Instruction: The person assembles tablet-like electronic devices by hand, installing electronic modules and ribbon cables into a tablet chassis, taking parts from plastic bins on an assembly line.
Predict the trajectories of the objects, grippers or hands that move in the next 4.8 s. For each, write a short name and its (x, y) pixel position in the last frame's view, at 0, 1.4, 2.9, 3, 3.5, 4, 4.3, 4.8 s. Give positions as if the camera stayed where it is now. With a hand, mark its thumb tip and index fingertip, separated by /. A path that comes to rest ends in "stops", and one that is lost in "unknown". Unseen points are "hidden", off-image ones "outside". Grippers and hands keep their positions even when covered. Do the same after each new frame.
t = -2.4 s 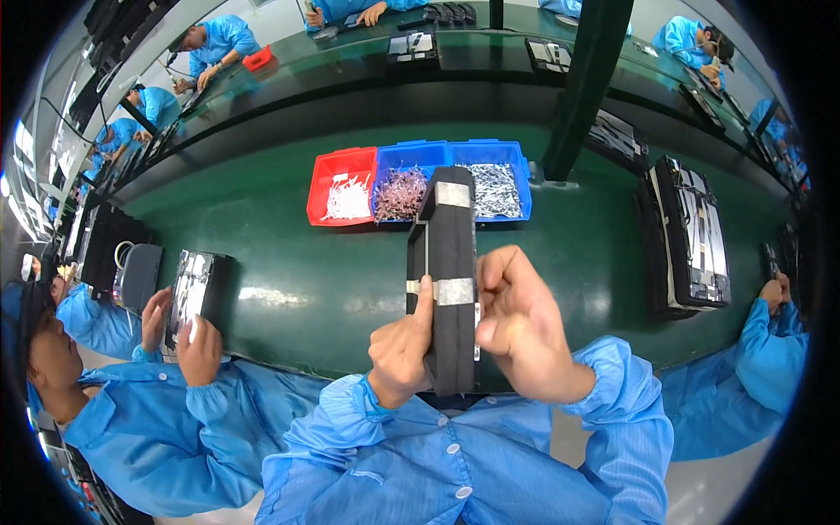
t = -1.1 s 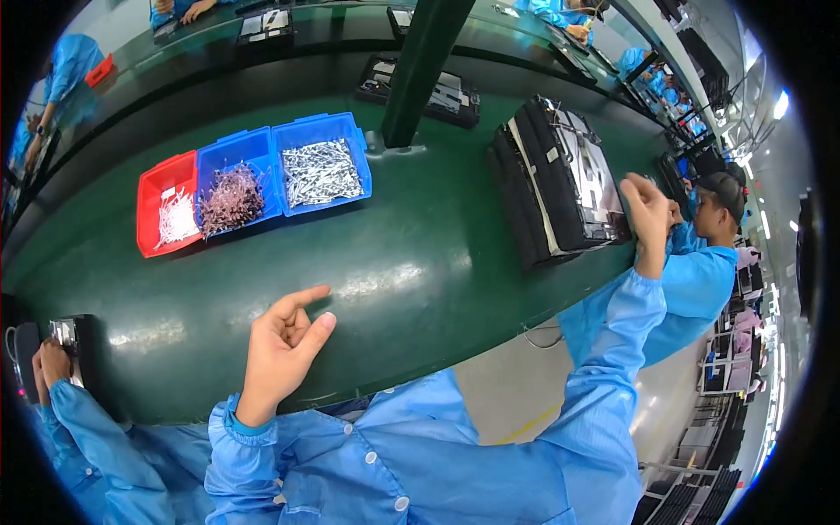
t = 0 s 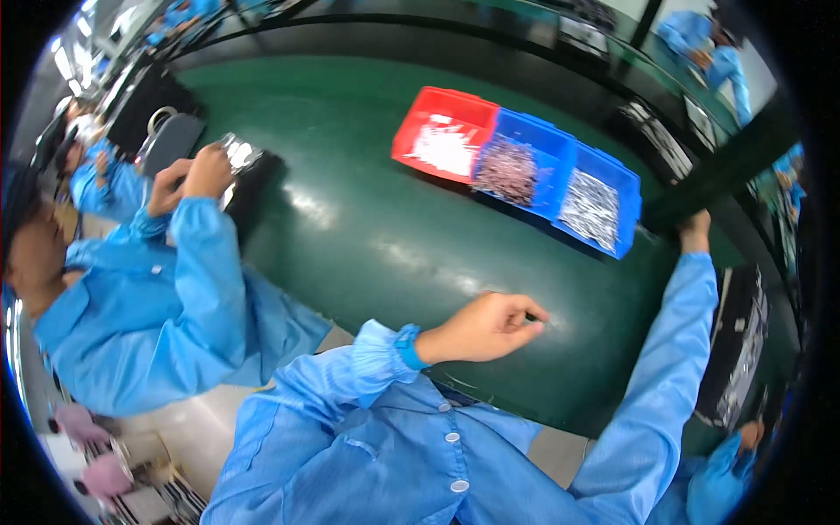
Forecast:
tablet chassis on plain black foam pad: (659, 144) (528, 358) stops
small module with thin wires: hidden hidden hidden hidden (476, 175) (512, 294) (513, 306) (520, 331)
left hand: (548, 338)/(556, 329) (524, 346)/(533, 326) (488, 196)/(494, 179) (487, 196)/(490, 182) (475, 178)/(475, 172) (500, 291)/(503, 285) (499, 302)/(503, 297) (504, 330)/(518, 321)
right hand: (711, 209)/(706, 204) (673, 433)/(670, 423) (696, 296)/(698, 280) (692, 296)/(694, 280) (688, 301)/(691, 282) (588, 315)/(600, 292) (574, 320)/(588, 299) (532, 346)/(539, 334)

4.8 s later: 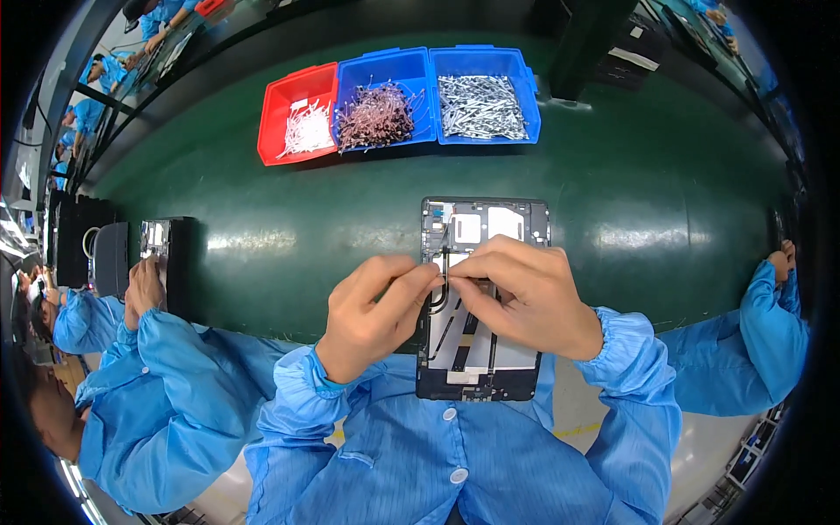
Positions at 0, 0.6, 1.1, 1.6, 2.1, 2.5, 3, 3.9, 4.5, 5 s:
small module with thin wires: (444, 274) (423, 252) (425, 256) (423, 257) (422, 256) (423, 258) (432, 254) stops
small silver button flex strip: hidden hidden hidden hidden hidden hidden hidden (484, 110) (447, 241) (455, 246)
left hand: (428, 281)/(431, 267) (411, 259)/(407, 241) (416, 261)/(410, 258) (413, 260)/(408, 258) (412, 262)/(407, 260) (414, 262)/(408, 260) (419, 258)/(412, 253) (424, 250)/(414, 250) (438, 252)/(434, 253) (451, 258)/(447, 253)
right hand: (464, 284)/(461, 270) (442, 260)/(444, 251) (443, 267)/(444, 259) (441, 266)/(440, 257) (441, 268)/(440, 259) (442, 267)/(439, 258) (457, 262)/(467, 259) (491, 113)/(493, 108) (459, 251)/(457, 243) (463, 241)/(459, 237)

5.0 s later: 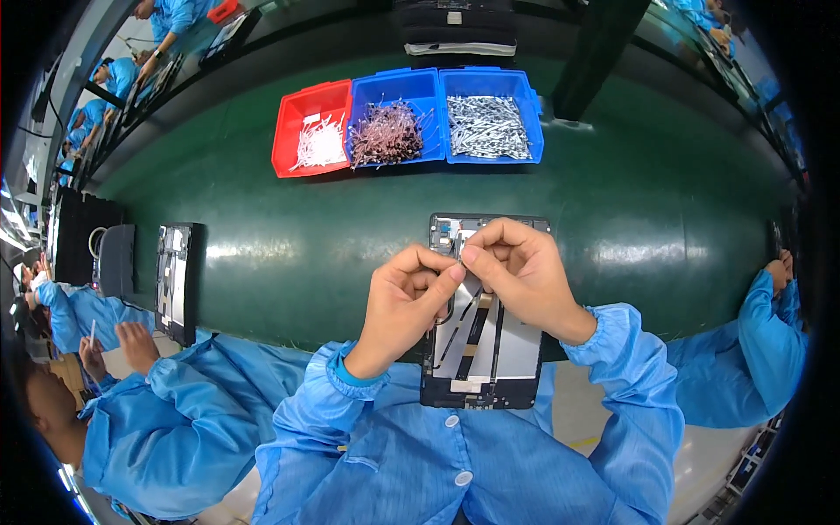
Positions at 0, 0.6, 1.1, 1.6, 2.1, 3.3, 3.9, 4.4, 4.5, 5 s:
tablet chassis on plain black foam pad: (486, 311) (486, 311) (486, 311) (477, 320) (421, 235) (428, 231) (438, 235) (447, 242) (451, 242) (411, 222)
small silver button flex strip: (462, 260) (464, 272) (505, 273) (511, 271) (487, 337) (479, 338) (486, 338) (490, 334) (497, 336) hidden
left hand: (457, 272)/(454, 267) (376, 208)/(378, 211) (399, 271)/(387, 242) (470, 311)/(478, 295) (448, 292)/(444, 277) (445, 291)/(437, 268) (449, 293)/(429, 248) (454, 286)/(430, 241) (456, 289)/(434, 242) (419, 284)/(387, 244)
right hand: (470, 255)/(466, 251) (482, 275)/(481, 271) (509, 278)/(514, 277) (527, 270)/(528, 266) (505, 334)/(511, 327) (488, 333)/(498, 329) (499, 333)/(508, 336) (494, 310)/(496, 291) (496, 321)/(502, 283) (569, 271)/(589, 219)

